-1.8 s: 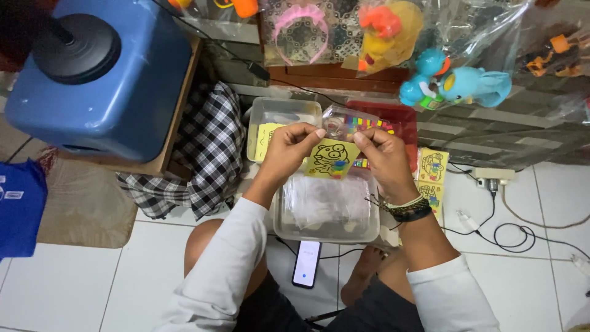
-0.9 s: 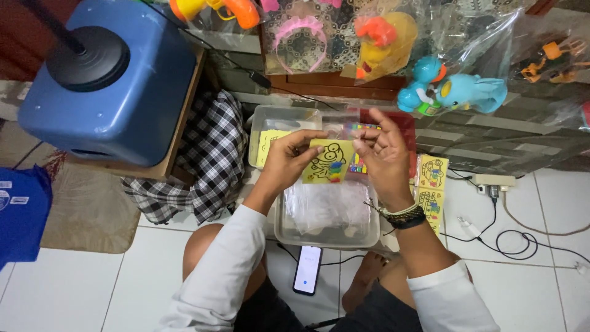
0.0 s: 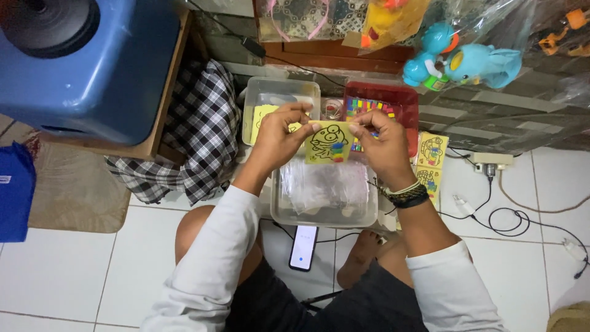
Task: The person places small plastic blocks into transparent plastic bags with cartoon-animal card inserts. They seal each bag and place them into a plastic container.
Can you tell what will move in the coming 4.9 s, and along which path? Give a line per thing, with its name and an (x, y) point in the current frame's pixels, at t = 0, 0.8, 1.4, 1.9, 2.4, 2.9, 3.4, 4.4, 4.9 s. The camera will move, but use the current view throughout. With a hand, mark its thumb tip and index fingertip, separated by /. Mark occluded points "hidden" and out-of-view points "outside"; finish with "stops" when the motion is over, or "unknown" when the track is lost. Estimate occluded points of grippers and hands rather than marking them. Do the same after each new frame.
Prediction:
bagged yellow cartoon card with blocks: (329, 142) (339, 132) (343, 121) (385, 127) (397, 178) (401, 197) (395, 208) hidden hidden
transparent plastic bag: hidden hidden hidden hidden hidden hidden hidden (332, 165) (326, 136)
left hand: (315, 126)/(311, 125) (316, 133)/(316, 131) (316, 122)/(317, 122) (354, 130)/(349, 133) (309, 131)/(310, 128) (281, 138)/(282, 127) (293, 151)/(295, 139) (314, 173)/(315, 169) (320, 161)/(311, 132)
right hand: (347, 127)/(349, 124) (359, 124)/(365, 122) (362, 118)/(366, 118) (404, 125)/(408, 124) unknown

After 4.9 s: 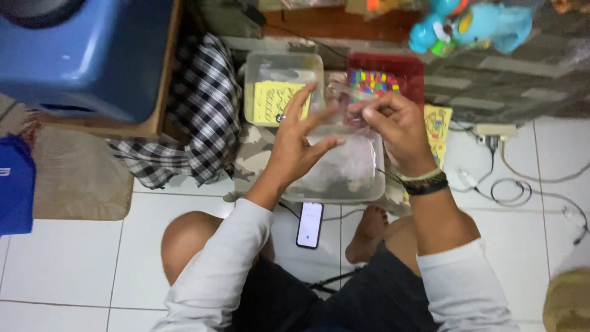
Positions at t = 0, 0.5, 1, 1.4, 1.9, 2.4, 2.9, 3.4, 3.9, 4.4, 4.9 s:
yellow deer card: (277, 102) (277, 102) (277, 102) (277, 102) (277, 102) (277, 102) (288, 107) (300, 112) (380, 70) (353, 85) (347, 97)
transparent plastic bag: (346, 113) (333, 119) (320, 118) (320, 116) (309, 116) (261, 58) (244, 57) (252, 57) (274, 74) (318, 125) (307, 127)
left hand: (339, 138)/(330, 109) (317, 135)/(326, 125) (304, 134)/(306, 128) (305, 140)/(305, 131) (301, 139)/(301, 132) (259, 87)/(255, 78) (247, 83)/(242, 73) (253, 82)/(248, 73) (272, 101)/(271, 93) (309, 139)/(311, 125) (298, 130)/(306, 115)
right hand: (362, 110)/(366, 108) (352, 115)/(360, 102) (325, 130)/(343, 93) (334, 116)/(342, 94) (313, 132)/(317, 126) (307, 108)/(305, 97) (300, 100)/(302, 92) (302, 90)/(305, 83) (410, 80)/(422, 80) (382, 85)/(392, 91) (380, 89)/(385, 86)

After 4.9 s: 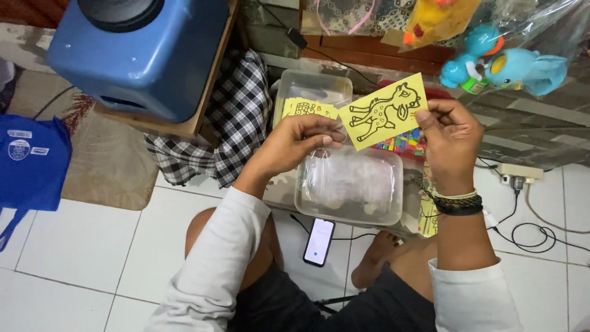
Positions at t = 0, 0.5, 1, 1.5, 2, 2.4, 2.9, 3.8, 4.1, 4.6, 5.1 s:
yellow deer card: (383, 112) (347, 135) (331, 150) (334, 159) (350, 135) (360, 115) (359, 121) (348, 130) (343, 128) (344, 128) (345, 121)
transparent plastic bag: (339, 136) (349, 137) (342, 143) (345, 151) (358, 133) (367, 115) (363, 121) (359, 127) (357, 126) (358, 125) (357, 120)
left hand: (330, 138)/(340, 124) (328, 141)/(332, 134) (331, 143)/(336, 137) (334, 155)/(340, 144) (329, 141)/(327, 115) (335, 121)/(332, 109) (331, 122)/(328, 112) (332, 126)/(331, 117) (334, 131)/(333, 118) (335, 130)/(334, 117) (327, 121)/(325, 109)
right hand: (417, 108)/(422, 105) (371, 131)/(378, 123) (363, 141)/(360, 133) (357, 146)/(356, 147) (378, 135)/(378, 135) (405, 114)/(398, 124) (381, 132)/(383, 126) (375, 131)/(382, 133) (372, 134)/(380, 134) (373, 133)/(379, 133) (398, 114)/(386, 117)

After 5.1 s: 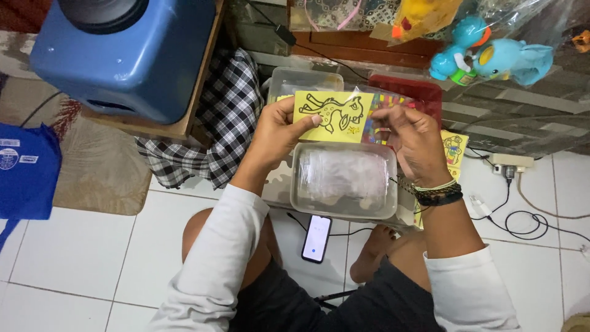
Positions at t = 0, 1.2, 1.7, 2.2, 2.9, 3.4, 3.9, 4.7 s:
yellow deer card: (333, 116) (317, 99) (310, 93) (302, 85) (329, 108) (325, 101) (333, 109) (336, 118)
transparent plastic bag: (348, 117) (335, 95) (328, 89) (323, 78) (354, 105) (350, 100) (354, 109) (358, 119)
small strip of colorful blocks: hidden hidden hidden (431, 71) (415, 112) (405, 121) (400, 113) (394, 127)
left hand: (319, 120)/(316, 108) (304, 101)/(302, 91) (299, 97)/(296, 88) (291, 91)/(288, 84) (319, 110)/(315, 99) (315, 107)/(312, 97) (321, 113)/(318, 102) (323, 120)/(323, 108)
right hand: (388, 110)/(376, 114) (402, 118)/(398, 118) (408, 120)/(404, 120) (441, 72)/(444, 64) (419, 107)/(418, 99) (409, 115)/(408, 111) (415, 115)/(416, 104) (407, 126)/(406, 118)

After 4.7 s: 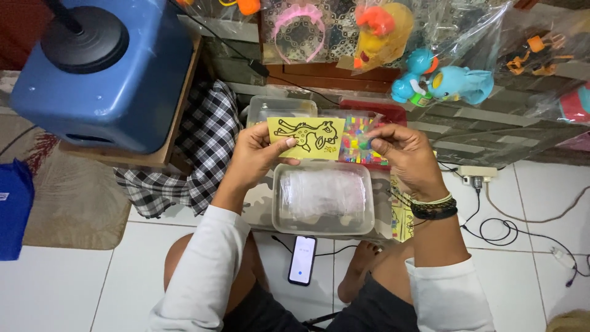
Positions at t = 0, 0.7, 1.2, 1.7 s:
yellow deer card: (305, 137) (317, 140) (316, 128) (313, 126)
transparent plastic bag: (324, 137) (332, 139) (330, 124) (329, 119)
small strip of colorful blocks: (358, 144) (335, 144) (333, 133) (325, 136)
left hand: (293, 140)/(293, 129) (305, 143)/(303, 133) (296, 130)/(301, 128) (282, 130)/(295, 125)
right hand: (369, 143)/(368, 135) (345, 141)/(354, 136) (339, 140)/(336, 132) (329, 134)/(329, 133)

